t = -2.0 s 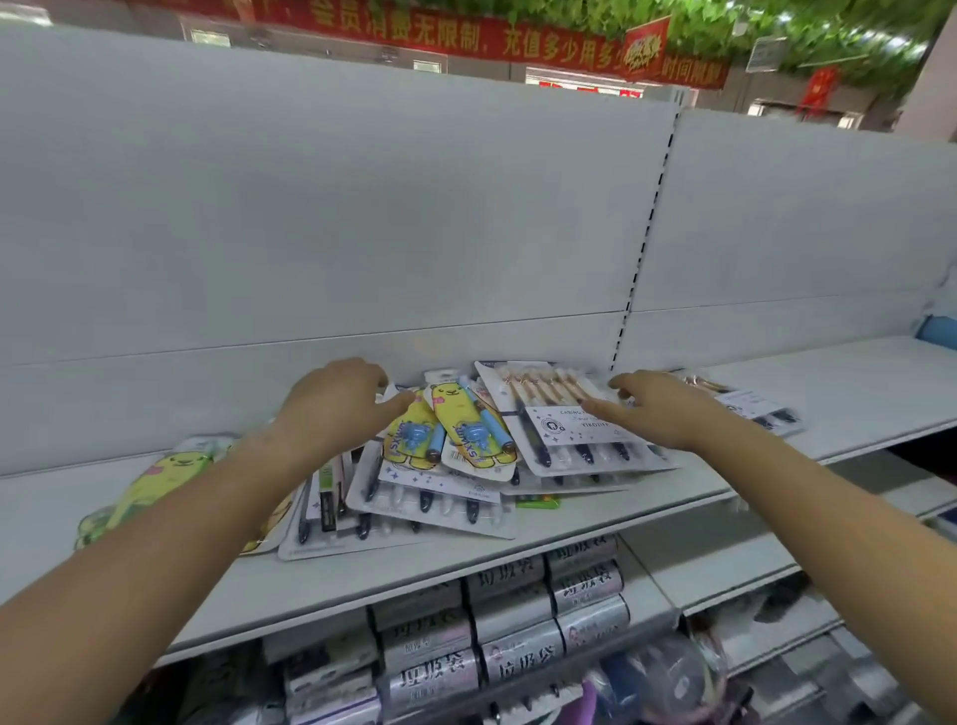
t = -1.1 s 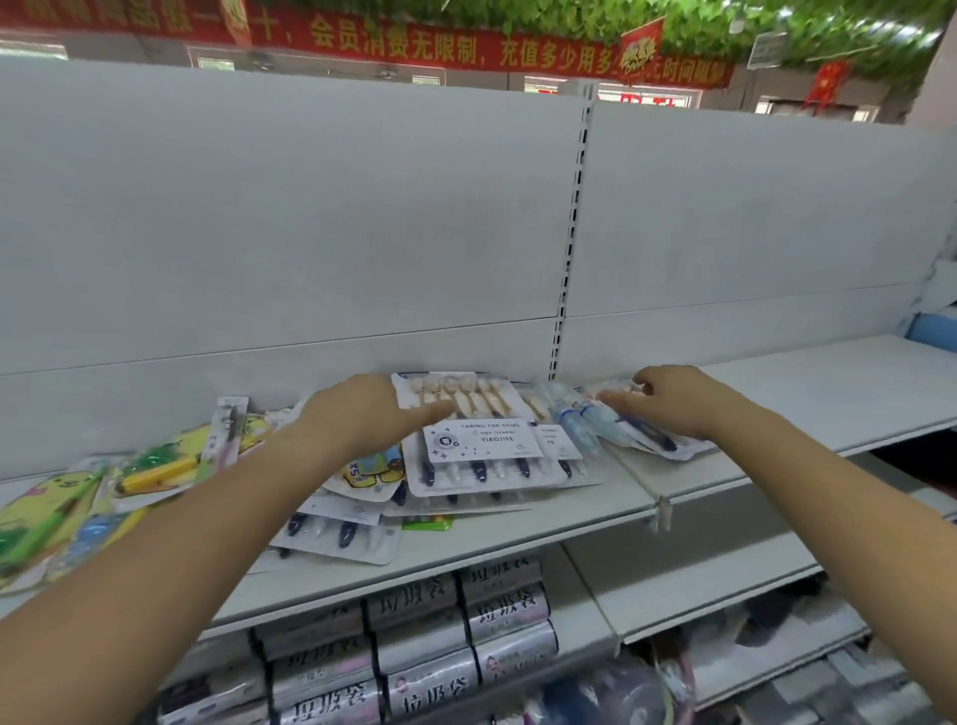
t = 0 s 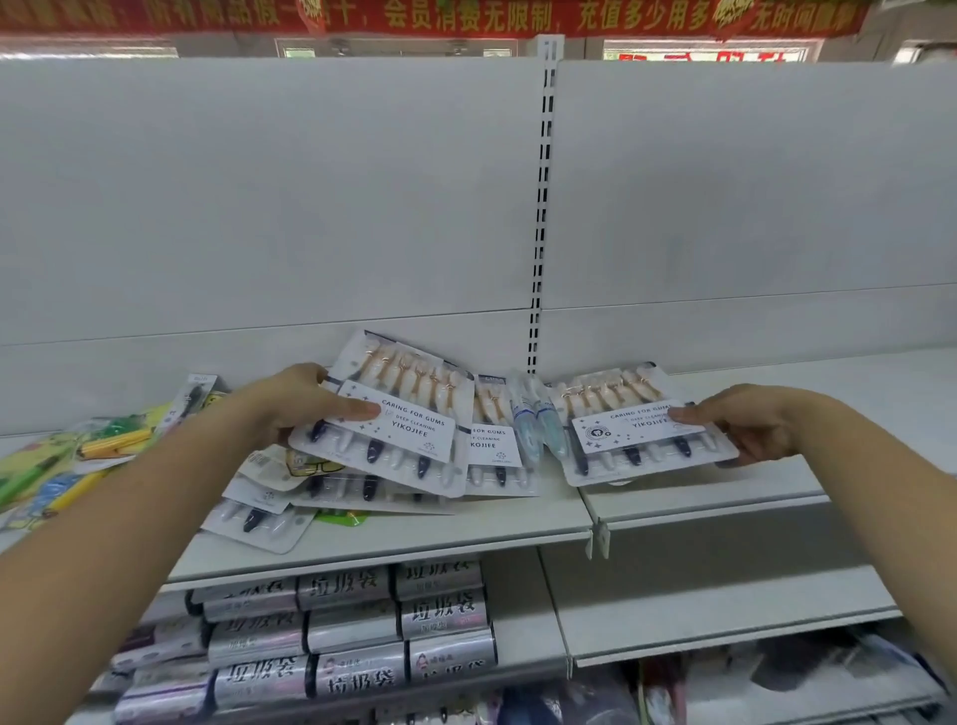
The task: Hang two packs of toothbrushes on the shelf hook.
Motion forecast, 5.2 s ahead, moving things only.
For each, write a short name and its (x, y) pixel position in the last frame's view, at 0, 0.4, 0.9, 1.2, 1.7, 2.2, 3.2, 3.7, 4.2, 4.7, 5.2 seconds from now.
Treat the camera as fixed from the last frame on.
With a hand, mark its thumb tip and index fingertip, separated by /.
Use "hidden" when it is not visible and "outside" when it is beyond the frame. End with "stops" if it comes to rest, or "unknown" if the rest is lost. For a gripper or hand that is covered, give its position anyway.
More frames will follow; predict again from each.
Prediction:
white six-pack of toothbrushes: (392, 413) (353, 392) (197, 375) outside outside hidden hidden hidden hidden hidden outside
white six-pack of toothbrushes: (640, 423) (651, 410) (529, 341) (137, 364) outside outside hidden hidden hidden outside outside
left hand: (378, 416)/(351, 401) (318, 404)/(304, 374) (122, 430)/(105, 379) outside unknown
right hand: (672, 434)/(682, 439) (698, 429)/(688, 416) (601, 383)/(600, 349) (267, 419)/(317, 360) outside outside outside outside outside outside outside

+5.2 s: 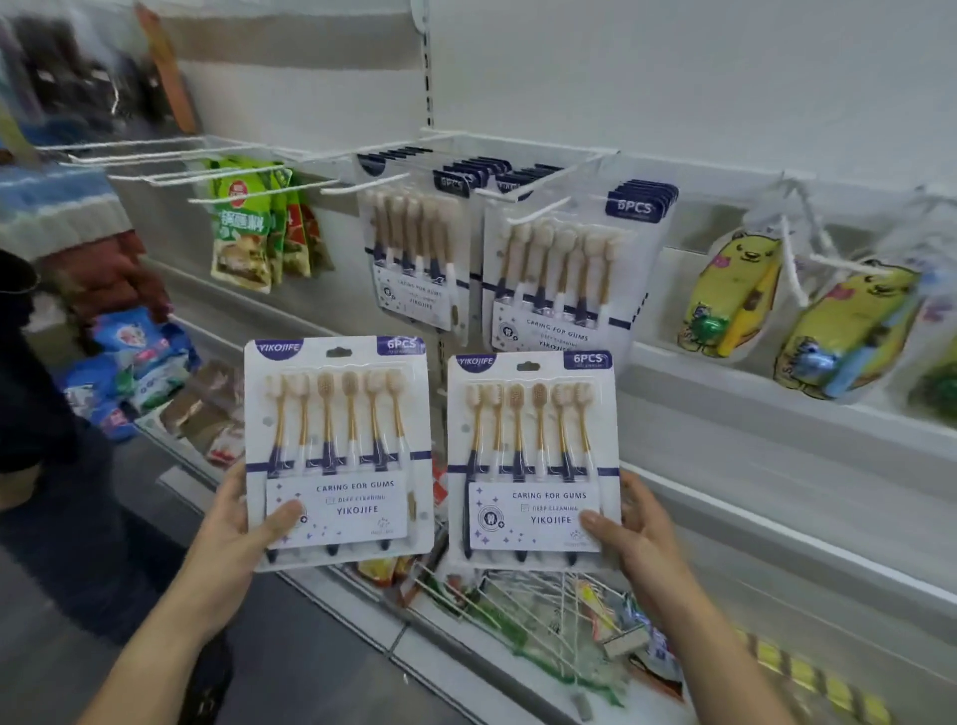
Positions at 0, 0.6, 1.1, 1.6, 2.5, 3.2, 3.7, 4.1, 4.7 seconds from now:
white six-pack of toothbrushes: (339, 450) (395, 403) (408, 368) (419, 328) (465, 287) (476, 278) (476, 278) hidden hidden
white six-pack of toothbrushes: (534, 460) (469, 421) (422, 394) (424, 343) (512, 289) (506, 278) (506, 278) hidden hidden
left hand: (300, 508)/(286, 453) (285, 407)/(311, 366) (264, 372)/(279, 324) (279, 346)/(281, 294) (358, 296)/(356, 260) (340, 321)/(380, 304) (567, 613)/(669, 531) unknown
right hand: (571, 517)/(591, 473) (502, 509)/(547, 471) (471, 503)/(538, 464) (495, 455)/(544, 408) (554, 360)/(613, 332) (504, 411)/(578, 382) outside/(831, 720) unknown

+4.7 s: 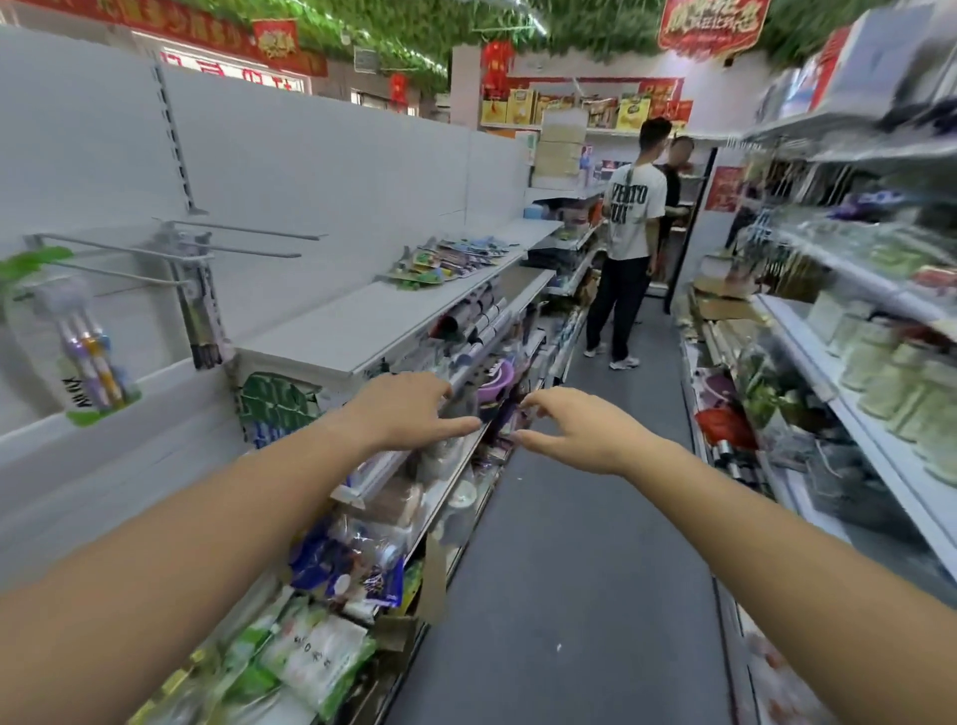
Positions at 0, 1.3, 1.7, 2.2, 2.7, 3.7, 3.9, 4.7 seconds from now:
left hand: (482, 424)/(442, 404) (511, 262)/(487, 266) (489, 235)/(471, 244) (474, 227)/(458, 238) (458, 231)/(443, 238) (446, 247)/(442, 258) (446, 241)/(438, 252) (486, 225)/(479, 234)
right hand: (511, 433)/(521, 405) (547, 267)/(547, 263) (526, 240)/(526, 241) (510, 230)/(504, 230) (484, 229)/(477, 233) (475, 238)/(468, 235) (474, 231)/(469, 232) (508, 235)/(512, 237)

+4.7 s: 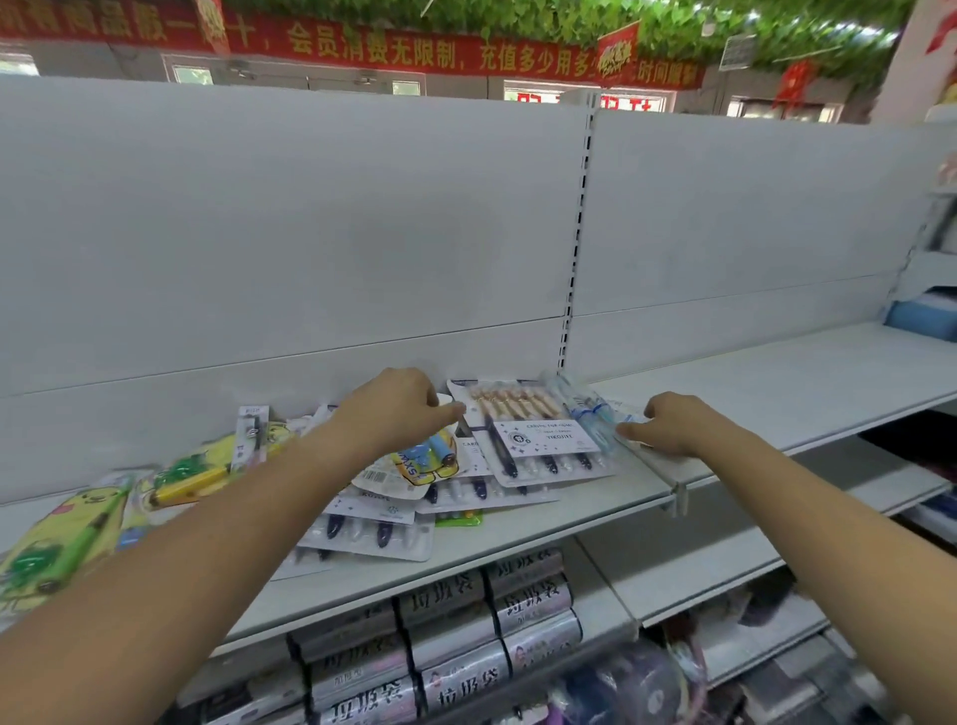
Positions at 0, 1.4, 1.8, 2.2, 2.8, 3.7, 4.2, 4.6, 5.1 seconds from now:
white six-pack of toothbrushes: (531, 429) (493, 428) (436, 380) (278, 404) outside hidden hidden hidden hidden
single blue toothbrush in clear case: (598, 410) (614, 407) (592, 411) (503, 383) outside hidden hidden hidden hidden
left hand: (460, 401)/(421, 424) (466, 413)/(464, 414) (392, 382)/(387, 364) (211, 462)/(195, 403) outside unknown
right hand: (616, 424)/(651, 424) (615, 431)/(623, 424) (582, 432)/(598, 428) (498, 408)/(502, 397) outside unknown

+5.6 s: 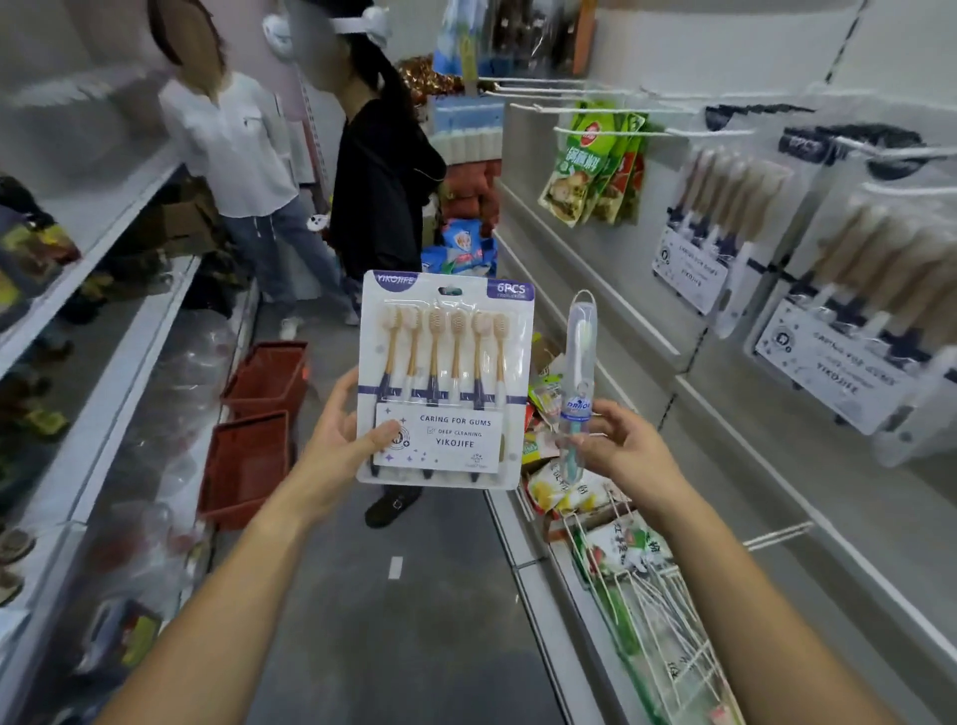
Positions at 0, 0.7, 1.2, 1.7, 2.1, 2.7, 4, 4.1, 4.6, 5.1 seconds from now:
white six-pack of toothbrushes: (444, 380) (563, 291) (696, 334) (748, 337) (776, 332) (844, 320) (854, 311) stops
single blue toothbrush in clear case: (577, 389) (680, 345) (875, 488) outside outside outside outside outside outside hidden
left hand: (406, 431)/(379, 371) (517, 309)/(526, 264) (607, 346)/(637, 285) (635, 361)/(672, 282) (671, 344)/(698, 274) (747, 333)/(770, 269) outside outside outside unknown
right hand: (570, 441)/(568, 410) (655, 394)/(673, 370) (811, 550)/(858, 520) outside outside outside outside outside outside unknown

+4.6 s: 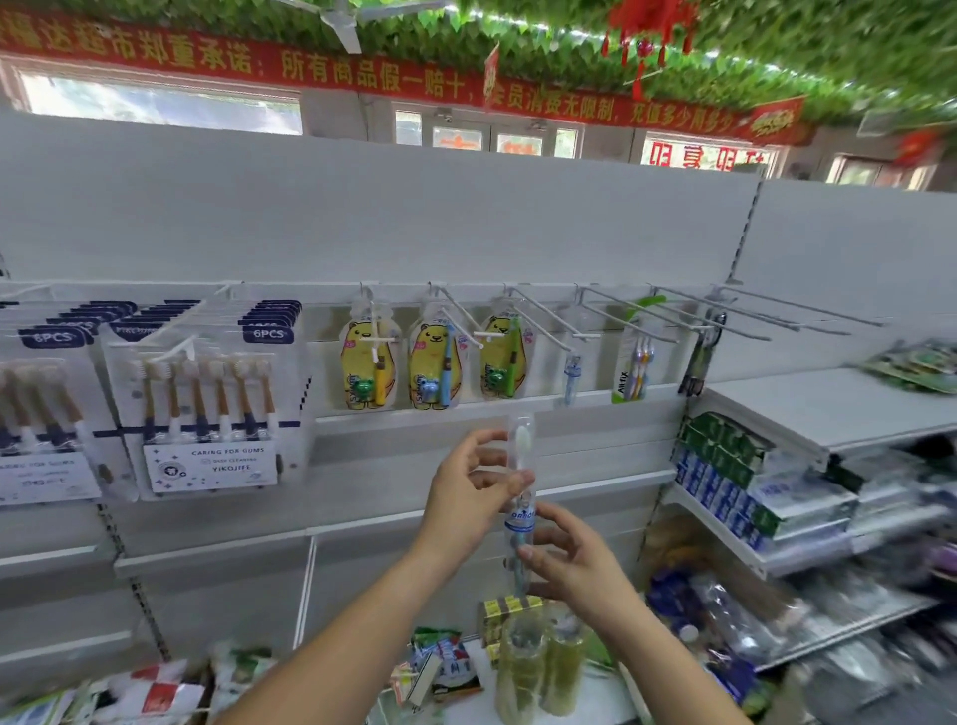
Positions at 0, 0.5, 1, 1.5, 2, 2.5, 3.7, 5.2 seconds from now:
single blue toothbrush in clear case: (520, 501) (687, 470) (726, 426) (712, 426) (651, 400) (606, 371) (626, 371) hidden
left hand: (529, 471)/(511, 432) (675, 437)/(656, 401) (711, 390)/(684, 360) (692, 394)/(672, 367) (643, 370)/(622, 350) (600, 351)/(587, 339) (822, 465)/(774, 445) outside
right hand: (519, 552)/(518, 512) (665, 511)/(659, 478) (704, 461)/(694, 433) (695, 461)/(689, 435) (642, 429)/(631, 410) (601, 400)/(601, 389) (843, 462)/(833, 440) outside

